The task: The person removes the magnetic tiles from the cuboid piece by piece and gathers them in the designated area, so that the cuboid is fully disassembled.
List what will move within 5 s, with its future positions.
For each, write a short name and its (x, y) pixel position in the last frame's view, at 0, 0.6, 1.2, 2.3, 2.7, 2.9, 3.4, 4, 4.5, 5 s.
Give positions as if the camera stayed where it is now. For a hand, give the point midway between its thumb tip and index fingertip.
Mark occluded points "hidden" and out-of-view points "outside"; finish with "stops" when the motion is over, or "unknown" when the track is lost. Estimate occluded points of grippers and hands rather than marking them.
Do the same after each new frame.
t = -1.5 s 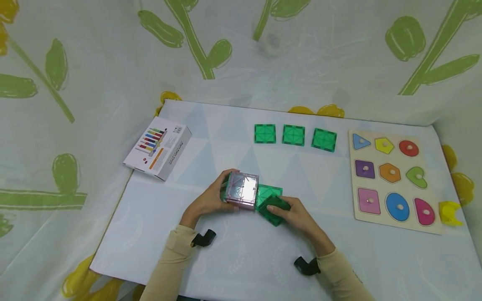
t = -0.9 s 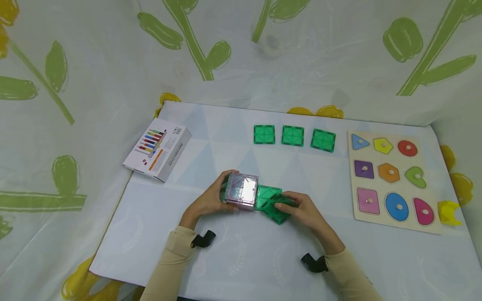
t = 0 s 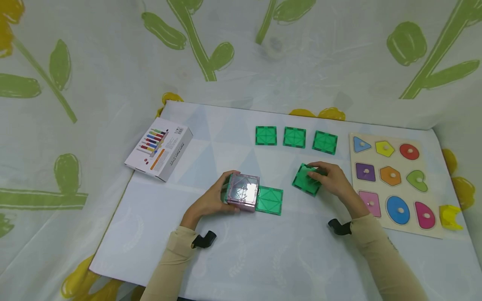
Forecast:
green square magnetic tile: (308, 180) (316, 171) (321, 170) stops
right hand: (308, 169) (316, 162) (322, 160) (322, 159) (323, 160) (323, 160) (323, 160) (323, 162) (320, 162) (302, 173)

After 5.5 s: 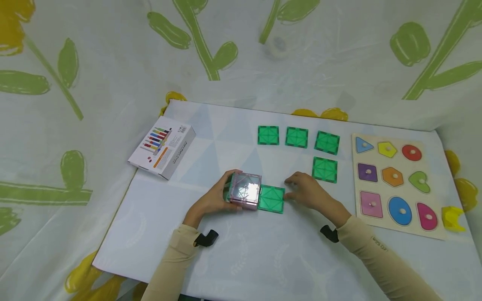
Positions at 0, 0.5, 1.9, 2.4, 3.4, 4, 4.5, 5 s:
green square magnetic tile: (271, 199) (271, 198) (271, 198) (271, 198) (272, 198) (273, 197) (287, 176) (293, 165)
right hand: (284, 191) (274, 198) (272, 200) (271, 200) (272, 194) (273, 191) (288, 170) (295, 157)

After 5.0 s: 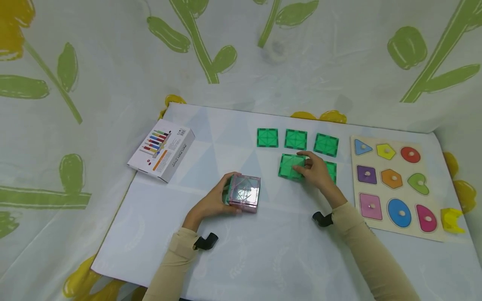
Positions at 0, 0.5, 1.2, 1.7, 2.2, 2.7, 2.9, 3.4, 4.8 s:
right hand: (294, 160) (298, 159) (299, 159) (299, 160) (299, 161) (279, 168) (265, 174) (245, 191) (240, 194)

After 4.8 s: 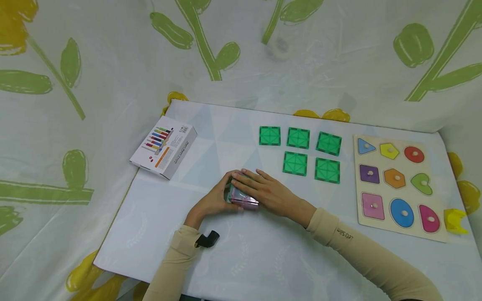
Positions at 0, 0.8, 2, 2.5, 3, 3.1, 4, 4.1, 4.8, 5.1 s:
pink square magnetic tile: (245, 188) (246, 186) (265, 170) (263, 165) stops
right hand: (242, 192) (242, 188) (254, 162) (260, 162) (263, 155) (264, 155) (264, 154) (264, 154) (260, 159) (253, 165)

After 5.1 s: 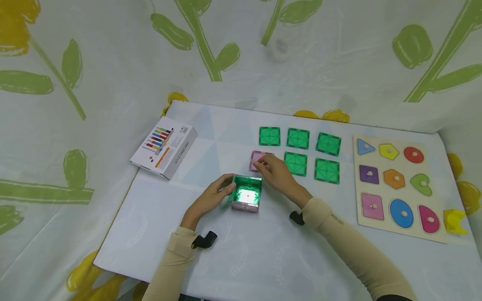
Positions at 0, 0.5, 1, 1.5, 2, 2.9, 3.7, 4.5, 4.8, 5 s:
green square magnetic tile: (249, 181) (248, 182) (248, 181) (248, 181) (248, 181) (248, 181) (250, 177) (259, 175) (272, 178) (283, 184)
right hand: (253, 166) (240, 182) (241, 183) (241, 182) (241, 183) (241, 181) (244, 178) (255, 174) (268, 176) (281, 178)

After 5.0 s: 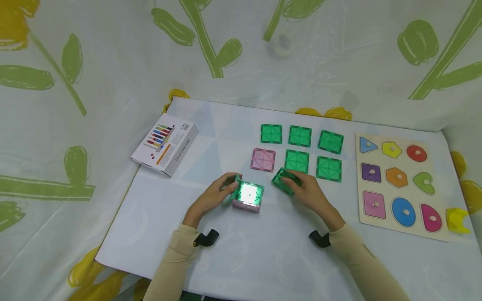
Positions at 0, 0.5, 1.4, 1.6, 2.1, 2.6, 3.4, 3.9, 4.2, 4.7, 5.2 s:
green square magnetic tile: (285, 181) (317, 195) (331, 199) stops
right hand: (282, 176) (315, 185) (329, 189) (328, 189) (327, 190) (327, 191) (326, 190) (306, 191) (275, 198) (246, 210) (237, 211)

